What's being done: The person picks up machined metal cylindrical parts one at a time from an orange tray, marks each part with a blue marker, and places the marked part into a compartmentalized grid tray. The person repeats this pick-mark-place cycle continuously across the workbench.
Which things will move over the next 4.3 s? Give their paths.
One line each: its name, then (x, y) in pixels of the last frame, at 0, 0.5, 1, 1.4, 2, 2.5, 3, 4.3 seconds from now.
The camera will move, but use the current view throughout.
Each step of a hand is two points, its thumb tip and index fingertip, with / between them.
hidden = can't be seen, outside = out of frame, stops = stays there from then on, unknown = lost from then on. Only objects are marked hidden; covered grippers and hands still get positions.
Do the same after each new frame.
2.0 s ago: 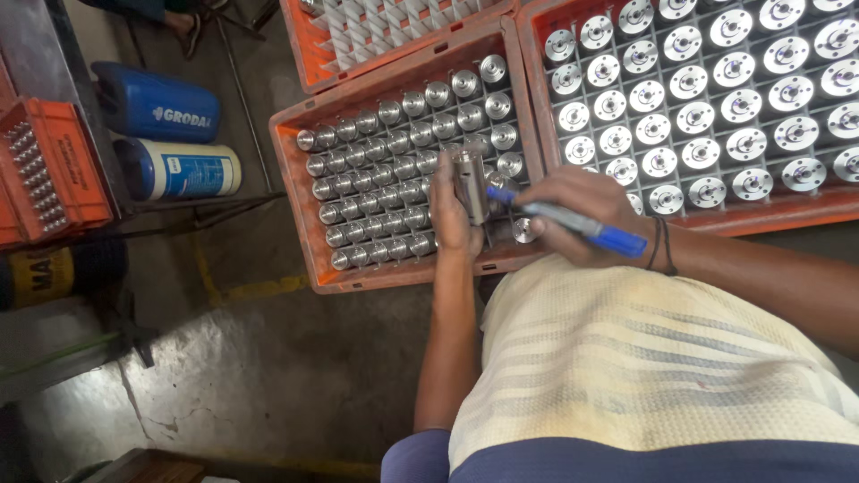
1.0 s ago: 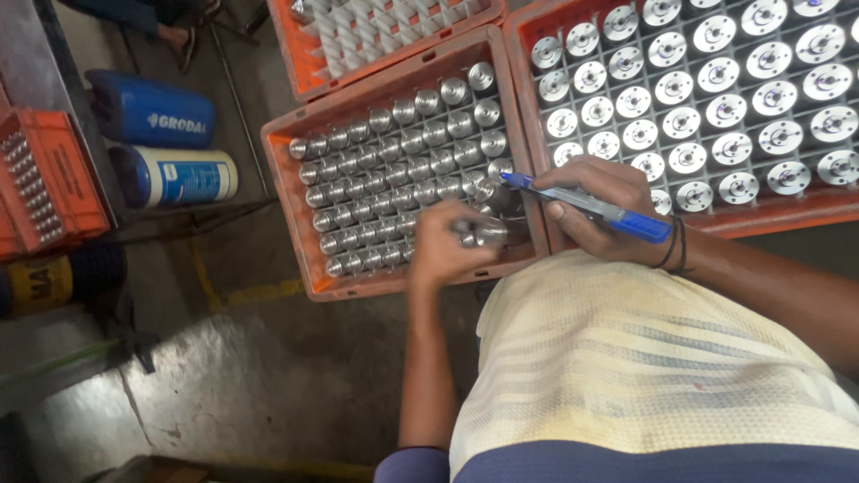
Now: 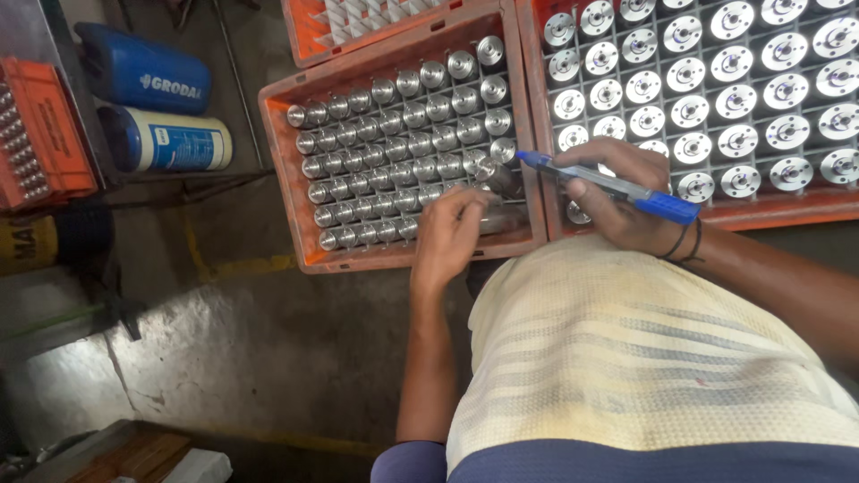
blue marker: (608, 185) (632, 192) (690, 183) (762, 185) (716, 250) (686, 254) (733, 224) (703, 249)
machined metal cylinder: (494, 215) (514, 214) hidden hidden hidden hidden hidden hidden
machined metal cylinder: hidden hidden hidden hidden (574, 194) (571, 190) (541, 176) hidden
left hand: (478, 200)/(489, 192) (425, 184)/(433, 184) (548, 204)/(543, 193) (584, 193)/(554, 170) (541, 172)/(567, 156) (562, 171)/(566, 157) (568, 172)/(542, 153) (558, 141)/(572, 135)
right hand: (567, 180)/(559, 162) (594, 182)/(588, 164) (660, 164)/(658, 145) (724, 171)/(717, 153) (676, 248)/(665, 231) (647, 252)/(637, 232) (690, 217)/(683, 192) (661, 244)/(653, 226)

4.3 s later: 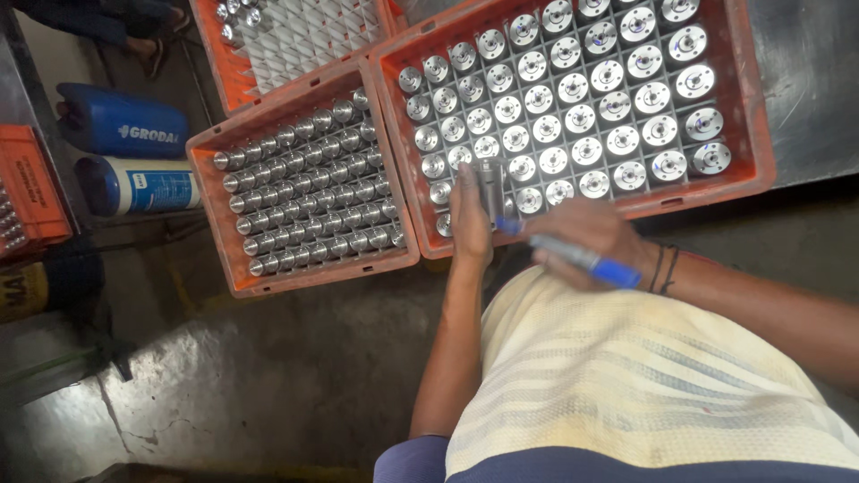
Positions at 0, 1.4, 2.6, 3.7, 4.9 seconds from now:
blue marker: (569, 252) (566, 263) (590, 253) (638, 219) (653, 220)
left hand: (459, 167)/(478, 159) (476, 162)/(500, 154) (476, 135)/(513, 134) (548, 175)/(515, 157) (535, 163)/(514, 144)
right hand: (537, 251)/(527, 235) (537, 257)/(532, 241) (560, 247)/(552, 229) (602, 211)/(600, 187) (618, 207)/(615, 185)

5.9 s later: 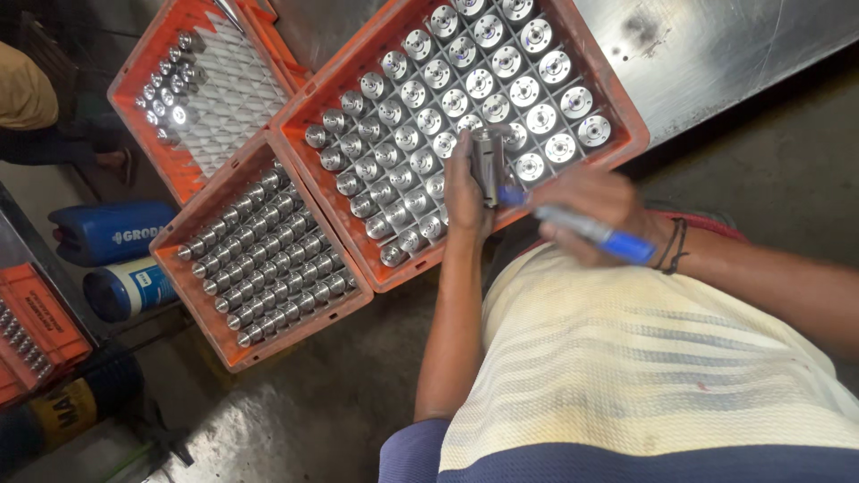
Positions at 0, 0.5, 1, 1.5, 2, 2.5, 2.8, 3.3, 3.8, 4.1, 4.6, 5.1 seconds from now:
blue marker: (577, 224) (603, 198) (620, 188) (581, 229) (607, 203) (621, 189) (585, 234) (591, 224) (619, 202) (612, 198) (616, 188) (610, 179)
machined metal cylinder: hidden hidden hidden hidden hidden hidden (482, 156) (497, 168) (476, 158) (484, 155) (484, 155) hidden
machined metal cylinder: (503, 184) (503, 184) (503, 184) (503, 184) (503, 184) (503, 184) (503, 184) (503, 184) (503, 184) (488, 184) (490, 189) (489, 195)
left hand: (465, 134)/(488, 132) (491, 158)/(469, 142) (508, 139)/(483, 135) (477, 118)/(507, 122) (506, 135)/(492, 128) (546, 176)/(507, 173) (461, 135)/(486, 117) (495, 141)/(493, 126) (489, 152)/(485, 145) (495, 183)/(474, 180) (486, 181)/(473, 165) (498, 212)/(482, 187)
right hand: (544, 221)/(537, 208) (568, 193)/(560, 173) (582, 181)/(578, 159) (550, 227)/(544, 208) (568, 196)/(562, 177) (583, 182)/(581, 160) (557, 225)/(551, 206) (554, 221)/(550, 206) (581, 195)/(577, 172) (574, 194)/(571, 172) (579, 181)/(573, 161) (576, 176)/(571, 158)

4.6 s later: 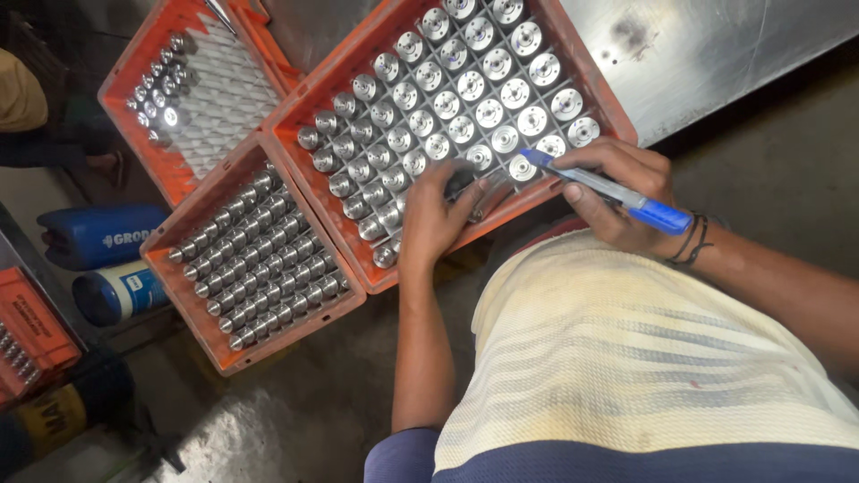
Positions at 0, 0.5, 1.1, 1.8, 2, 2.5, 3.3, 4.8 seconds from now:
blue marker: (607, 189) (601, 181) (562, 202) (579, 204) (587, 202) (579, 194) (549, 228) (535, 227)
machined metal cylinder: (483, 190) (481, 198) (474, 170) (473, 173) (473, 198) stops
machined metal cylinder: hidden hidden hidden hidden hidden (425, 177) (460, 184) hidden
left hand: (479, 183)/(466, 167) (492, 213)/(475, 189) (452, 141)/(475, 137) (478, 160)/(474, 151) (451, 173)/(453, 167) (456, 176)/(429, 187) (434, 161)/(460, 149) (427, 170)/(440, 157)
right hand: (571, 183)/(565, 163) (568, 178)/(563, 160) (532, 207)/(525, 193) (548, 204)/(538, 185) (554, 199)/(546, 178) (543, 194)/(535, 175) (518, 229)/(507, 213) (502, 228)/(492, 213)

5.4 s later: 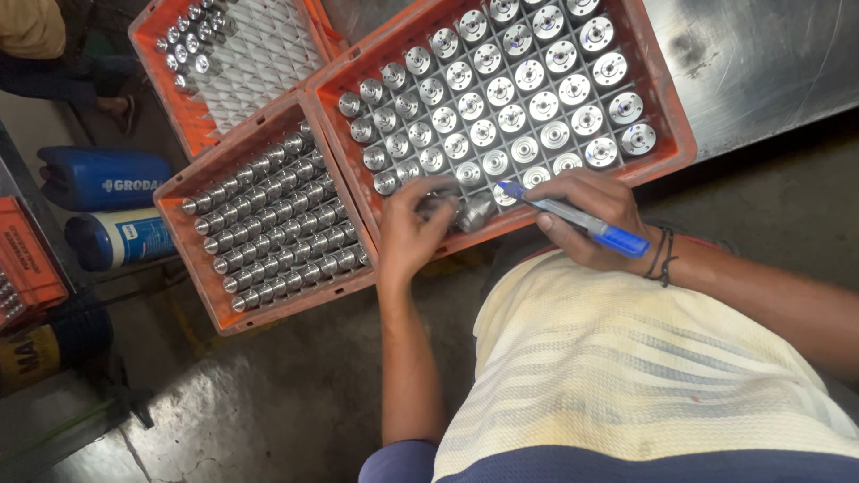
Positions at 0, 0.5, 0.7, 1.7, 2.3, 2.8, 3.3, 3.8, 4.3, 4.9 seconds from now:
blue marker: (574, 217) (569, 216) (568, 215) (536, 247) (554, 216) (549, 215) (527, 230) (531, 226) (534, 223) (527, 250)
machined metal cylinder: hidden hidden hidden hidden hidden (364, 189) (444, 194) (386, 183) hidden hidden
machined metal cylinder: hidden hidden hidden hidden hidden hidden hidden hidden (388, 179) (454, 193)
left hand: (453, 201)/(452, 186) (447, 195)/(451, 214) (470, 216)/(440, 207) (440, 179)/(450, 167) (410, 219)/(377, 197) (375, 187)/(354, 165) (423, 170)/(437, 153) (398, 184)/(367, 174) (397, 179)/(372, 162) (439, 165)/(441, 159)
right hand: (542, 213)/(535, 193) (538, 214)/(530, 192) (536, 212)/(528, 191) (510, 248)/(498, 233) (523, 217)/(514, 197) (516, 215)/(507, 193) (496, 230)/(484, 211) (498, 225)/(490, 207) (502, 222)/(494, 205) (503, 251)/(490, 235)

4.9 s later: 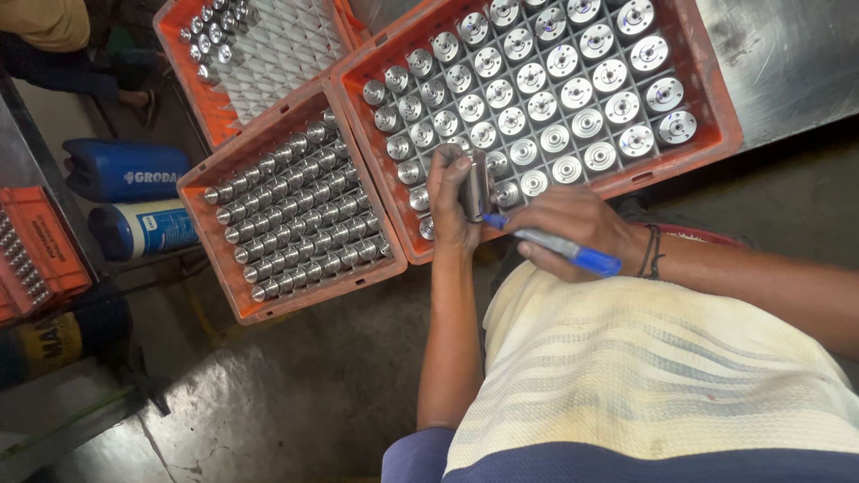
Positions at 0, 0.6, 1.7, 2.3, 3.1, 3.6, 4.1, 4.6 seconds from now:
blue marker: (552, 243) (568, 213) (561, 233) (588, 206) (575, 220) (594, 200) (588, 201) (588, 225)
machined metal cylinder: (475, 185) (434, 161) hidden hidden hidden hidden hidden hidden
machined metal cylinder: hidden hidden hidden (460, 146) (491, 166) (490, 141) hidden hidden
left hand: (460, 156)/(462, 151) (456, 161)/(427, 144) (465, 146)/(475, 141) (478, 148)/(449, 126) (481, 142)/(491, 131) (518, 140)/(484, 123) (490, 119)/(517, 116) (505, 129)/(509, 119)
right hand: (526, 244)/(513, 227) (537, 212)/(527, 193) (536, 234)/(526, 216) (553, 202)/(546, 182) (544, 217)/(536, 200) (562, 196)/(558, 175) (558, 197)/(552, 176) (558, 223)/(555, 205)

